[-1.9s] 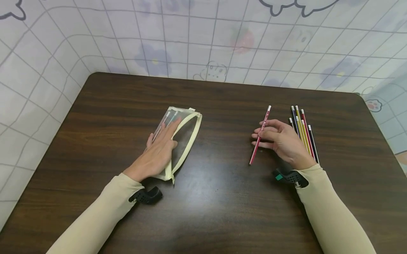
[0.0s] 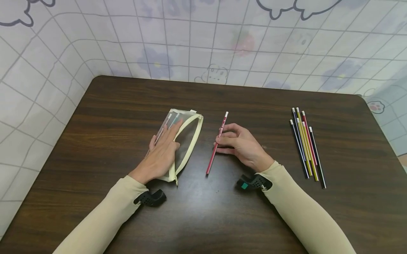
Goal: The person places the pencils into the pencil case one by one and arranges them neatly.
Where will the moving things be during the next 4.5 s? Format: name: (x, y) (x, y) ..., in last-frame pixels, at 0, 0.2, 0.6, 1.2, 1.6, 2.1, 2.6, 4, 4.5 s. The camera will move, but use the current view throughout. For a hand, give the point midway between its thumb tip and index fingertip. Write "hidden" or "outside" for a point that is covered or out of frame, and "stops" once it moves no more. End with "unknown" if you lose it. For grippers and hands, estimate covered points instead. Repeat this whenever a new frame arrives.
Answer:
red pencil with white eraser: (217, 144) (213, 144) (207, 144) (197, 144) (193, 144) (190, 144) hidden hidden hidden
right hand: (218, 135) (215, 134) (209, 134) (201, 134) (197, 135) (193, 138) (192, 138) (226, 124) (249, 121)

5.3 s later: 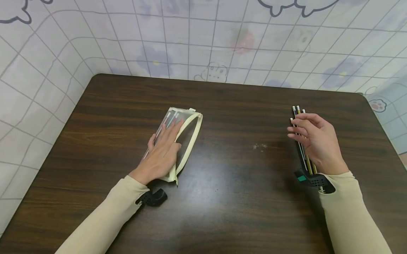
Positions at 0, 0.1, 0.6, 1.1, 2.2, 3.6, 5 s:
right hand: (289, 118) (293, 118) (304, 119) (312, 121) (312, 129) (311, 137) (314, 135)

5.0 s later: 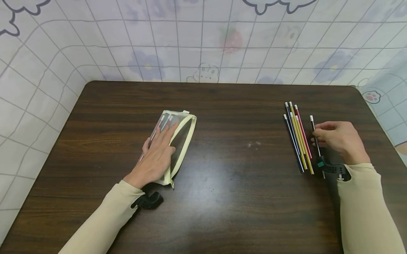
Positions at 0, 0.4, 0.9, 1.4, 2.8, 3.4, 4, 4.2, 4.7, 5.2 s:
black striped pencil with white eraser: (317, 146) (317, 145) (312, 144) (299, 143) (270, 146) (256, 149) (239, 151) (235, 151) (220, 151) (206, 148)
right hand: (308, 130) (309, 128) (303, 127) (293, 124) (263, 129) (251, 132) (236, 132) (231, 131) (219, 132) (210, 132)

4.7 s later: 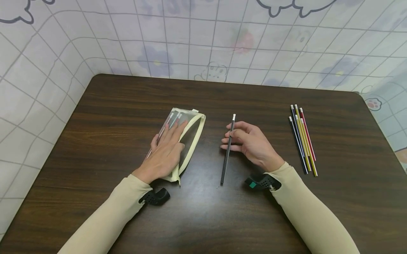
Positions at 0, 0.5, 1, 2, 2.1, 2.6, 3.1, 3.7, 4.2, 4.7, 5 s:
black striped pencil with white eraser: (228, 150) (215, 146) (202, 146) (192, 147) (190, 146) hidden hidden hidden hidden hidden hidden
right hand: (227, 131) (217, 130) (210, 130) (198, 135) (198, 135) (200, 135) (213, 129) (241, 123) (268, 118) (289, 115) (298, 114)

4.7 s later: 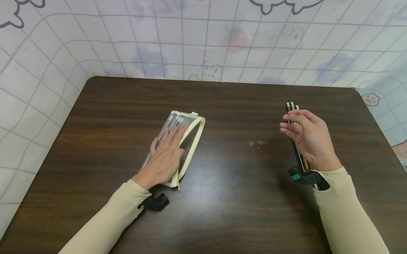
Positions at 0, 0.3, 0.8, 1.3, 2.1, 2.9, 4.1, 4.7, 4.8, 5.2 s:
red pencil with white eraser: (303, 132) (303, 132) (303, 132) (303, 132) (303, 132) (307, 131) (308, 131) (314, 129) stops
right hand: (284, 114) (293, 112) (308, 112) (310, 115) (302, 123) (299, 128) (299, 129) (303, 126) (304, 126) (305, 122)

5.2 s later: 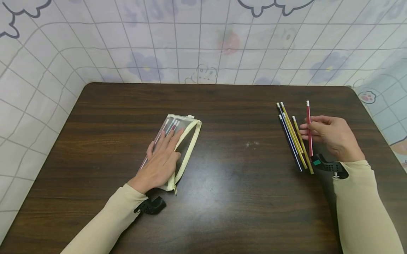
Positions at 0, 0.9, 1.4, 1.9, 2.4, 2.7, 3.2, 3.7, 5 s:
red pencil with white eraser: (310, 129) (298, 128) (287, 130) (276, 133) (266, 136) (259, 138) (245, 143) (234, 148) (197, 149)
right hand: (300, 122) (289, 120) (280, 122) (270, 124) (260, 127) (254, 130) (243, 134) (232, 138) (202, 138)

